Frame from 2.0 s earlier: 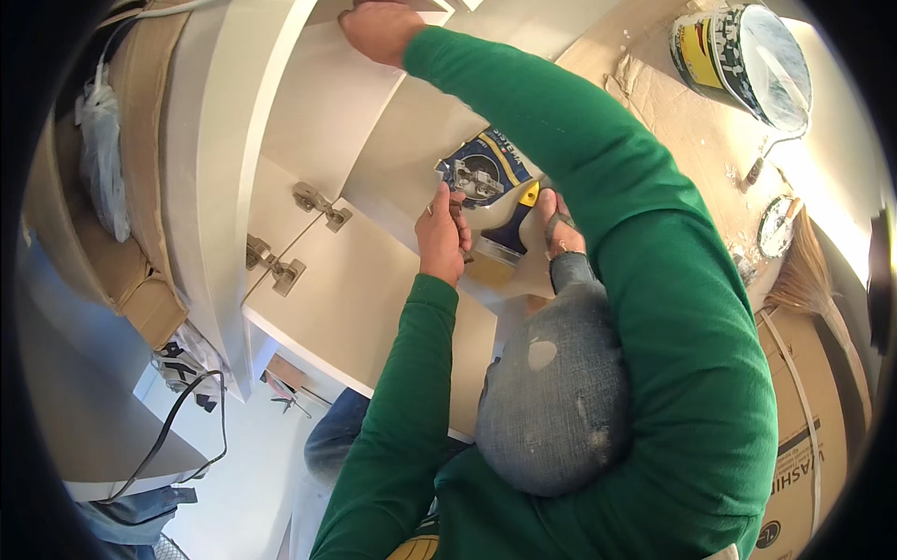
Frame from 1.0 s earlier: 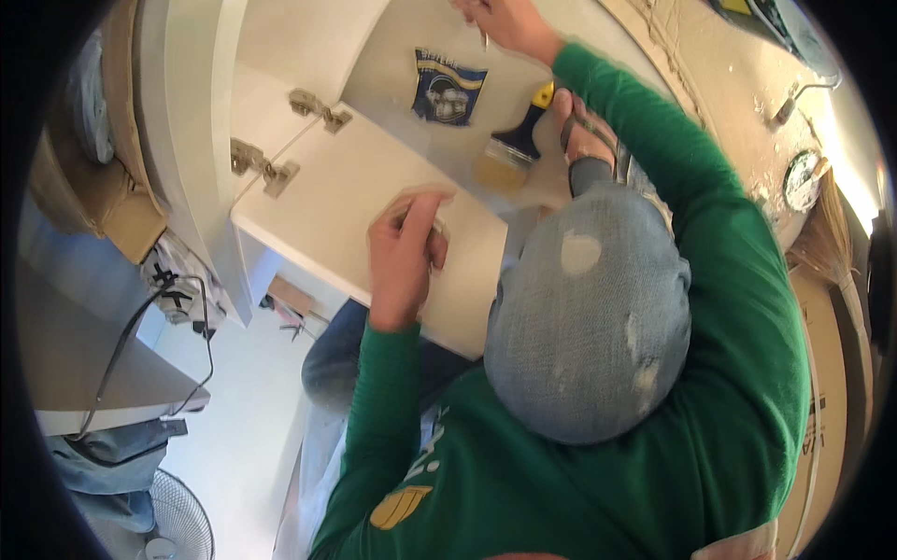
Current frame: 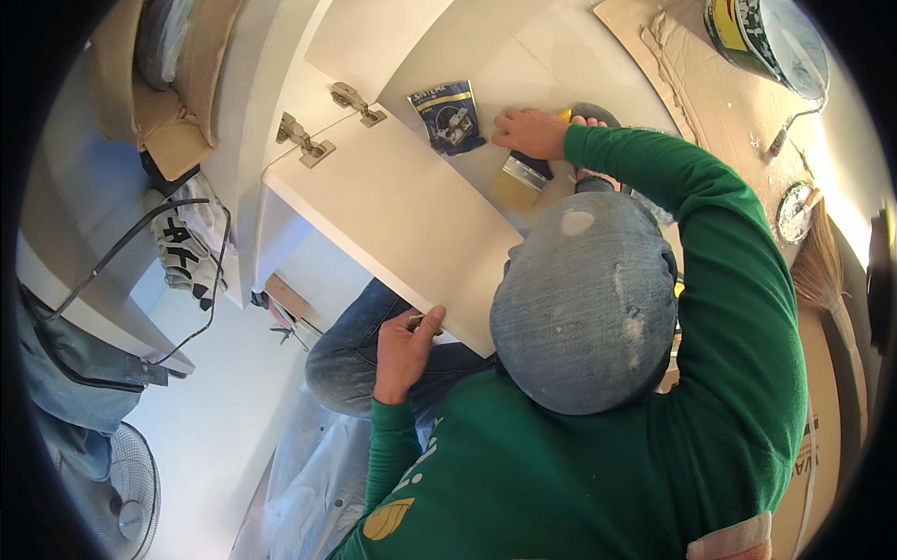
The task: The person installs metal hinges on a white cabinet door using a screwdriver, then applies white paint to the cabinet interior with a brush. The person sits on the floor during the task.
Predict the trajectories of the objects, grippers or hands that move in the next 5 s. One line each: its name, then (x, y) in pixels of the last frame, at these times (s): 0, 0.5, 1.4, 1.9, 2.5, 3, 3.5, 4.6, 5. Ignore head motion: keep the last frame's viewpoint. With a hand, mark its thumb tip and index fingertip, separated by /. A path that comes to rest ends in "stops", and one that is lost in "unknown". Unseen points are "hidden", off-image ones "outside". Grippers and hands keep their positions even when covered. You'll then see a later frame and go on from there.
blue and yellow hinge packet: (447, 118) (451, 118) (654, 104) (654, 104) (654, 104) (627, 84) (720, 134) (405, 204) (402, 205)
silvery plastic packet: (668, 177) (668, 177) (668, 177) (709, 195) (696, 190) (706, 222) (716, 268) hidden hidden
bunch of metal hinge covers: (418, 323) (406, 323) hidden hidden (458, 240) (368, 231) (305, 227) (382, 326) (321, 351)
white cabinet door: (392, 227) (392, 227) (392, 227) (392, 227) (428, 167) (439, 76) (388, 64) stops
left hand: (441, 310)/(439, 326) (428, 313)/(427, 330) (413, 233)/(421, 247) (421, 239)/(435, 244) (465, 206)/(463, 238) (517, 144)/(525, 145) (312, 217)/(285, 200) (389, 329)/(389, 323) (323, 346)/(334, 333)
right hand: (513, 145)/(506, 139) (476, 132)/(470, 132) (694, 211)/(680, 206) (698, 203)/(698, 189) (678, 204)/(682, 201) (635, 98)/(660, 101) (759, 127)/(767, 100) (406, 180)/(418, 167) (310, 311)/(294, 297)

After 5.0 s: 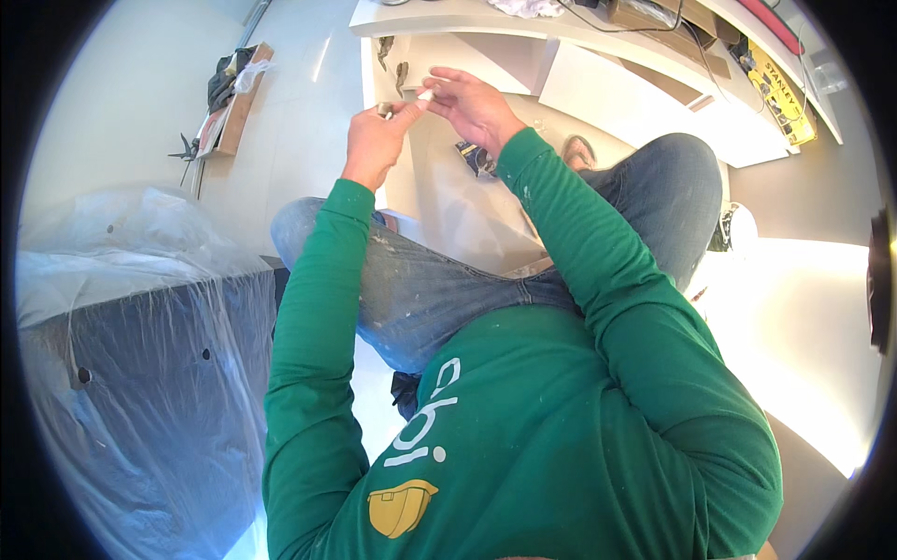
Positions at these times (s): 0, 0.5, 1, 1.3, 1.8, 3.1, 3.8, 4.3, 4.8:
bunch of metal hinge covers: (387, 111) (358, 127) (395, 107) (389, 107) (358, 98) (368, 107) (394, 118) (376, 136) (369, 139)
narrow metal hinge cover: (423, 97) (394, 109) (426, 83) (424, 85) (419, 84) (419, 98) (413, 53) (400, 55) hidden
white cabinet door: (392, 168) (392, 168) (392, 168) (392, 168) (392, 168) (392, 168) (392, 168) (394, 129) (395, 130)
left hand: (426, 104)/(414, 120) (385, 114)/(380, 118) (419, 95)/(413, 94) (412, 93)/(407, 90) (384, 75)/(387, 81) (398, 91)/(398, 105) (404, 115)/(398, 117) (388, 128)/(383, 129) (379, 130)/(373, 129)
right hand: (438, 87)/(430, 72) (413, 98)/(405, 85) (438, 79)/(422, 90) (438, 76)/(416, 84) (422, 65)/(392, 76) (415, 100)/(414, 89) (412, 41)/(408, 42) (405, 43)/(403, 43) (401, 42)/(398, 41)

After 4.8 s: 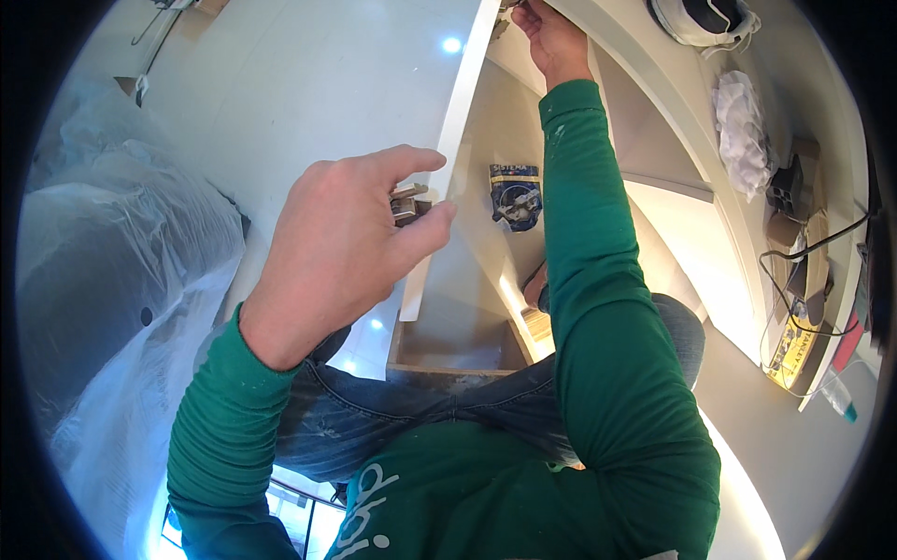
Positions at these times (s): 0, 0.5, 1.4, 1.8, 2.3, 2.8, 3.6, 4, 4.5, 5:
bunch of metal hinge covers: (409, 204) (414, 207) (411, 215) (409, 230) (409, 228) (407, 222) (404, 216) (421, 223) stops
white cabinet door: (448, 151) (448, 146) (440, 147) (430, 149) (402, 154) (433, 152) (465, 139) (468, 142) (455, 149) (446, 152)
left hand: (440, 210)/(424, 174) (440, 212)/(430, 170) (441, 219)/(427, 179) (437, 233)/(423, 189) (431, 234)/(420, 189) (439, 227)/(424, 186) (443, 225)/(429, 181) (451, 230)/(439, 190) stops

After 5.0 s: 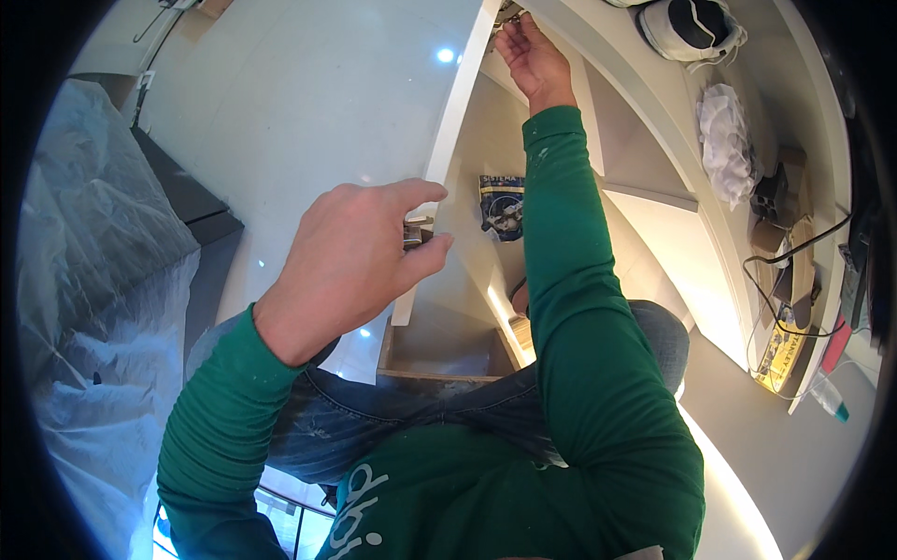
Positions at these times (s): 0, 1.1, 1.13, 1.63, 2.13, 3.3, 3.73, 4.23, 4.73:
bunch of metal hinge covers: (418, 231) (417, 234) (417, 234) (418, 234) (418, 234) (439, 213) (445, 211) (427, 208) (430, 191)
narrow metal hinge cover: (510, 20) (513, 16) (513, 16) (513, 15) (513, 15) (501, 27) (492, 27) (500, 17) (494, 14)
white cabinet door: (439, 165) (440, 165) (440, 165) (441, 166) (441, 167) (438, 155) (434, 146) (434, 148) (439, 140)
left hand: (438, 240)/(429, 200) (433, 240)/(424, 196) (433, 241)/(425, 197) (435, 242)/(426, 195) (436, 242)/(429, 200) (472, 226)/(463, 188) (477, 229)/(464, 193) (461, 223)/(449, 185) (464, 208)/(462, 172)
right hand: (527, 19)/(517, 22) (530, 18)/(527, 16) (529, 17)/(527, 15) (527, 16)/(529, 11) (528, 11)/(532, 5) (517, 13)/(513, 9) (513, 11)/(500, 13) (513, 11)/(503, 18) (508, 34)/(502, 17)

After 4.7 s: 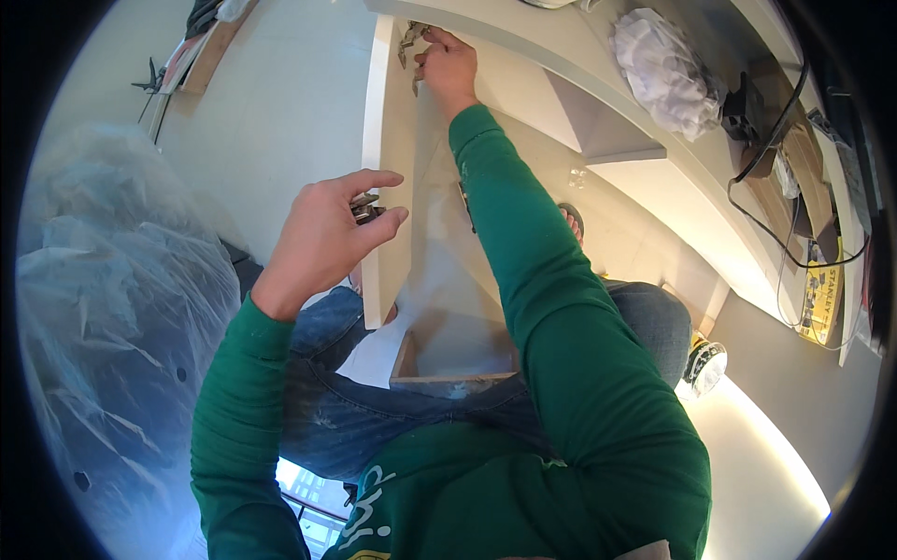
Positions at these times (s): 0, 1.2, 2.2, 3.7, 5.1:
bunch of metal hinge covers: (366, 209) (310, 130) (277, 103) (302, 135) (350, 36)
flanged metal hinge cover: hidden (319, 95) (361, 100) (399, 56) (387, 64)
white cabinet door: (390, 161) (388, 187) (388, 187) (388, 187) (358, 179)
left hand: (396, 216)/(394, 186) (300, 75)/(333, 89) (260, 70)/(287, 67) (343, 122)/(344, 132) (390, 53)/(349, 47)
right hand: (436, 45)/(429, 31) (338, 96)/(337, 90) (399, 103)/(382, 94) (400, 57)/(399, 62) (395, 67)/(396, 68)

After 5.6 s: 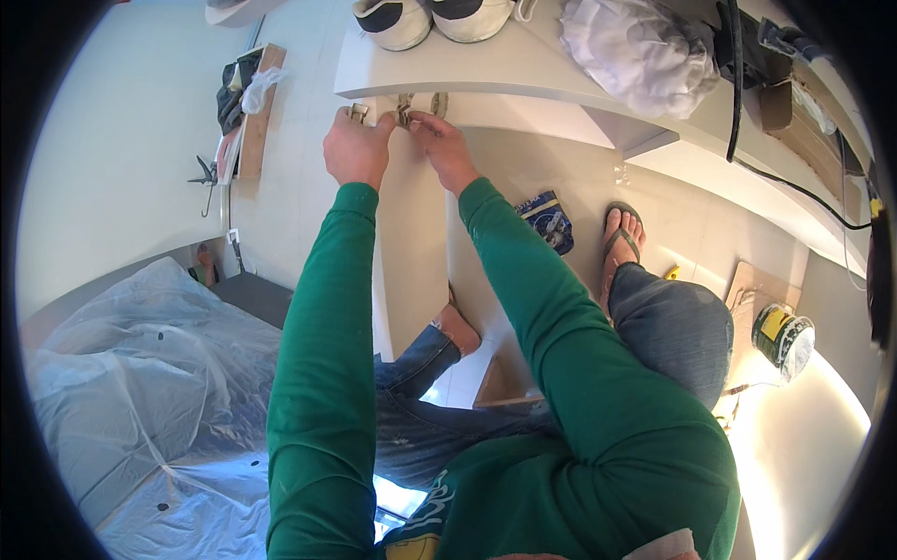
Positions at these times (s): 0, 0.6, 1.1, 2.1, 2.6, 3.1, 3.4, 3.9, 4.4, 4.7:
right hand: (413, 125)/(411, 116) (412, 125)/(412, 126) (411, 121)/(413, 126) (411, 125)/(413, 133) (408, 123)/(415, 132) (401, 119)/(411, 134) (402, 117)/(414, 131) (408, 120)/(414, 139) (407, 127)/(415, 138) (405, 127)/(408, 128)

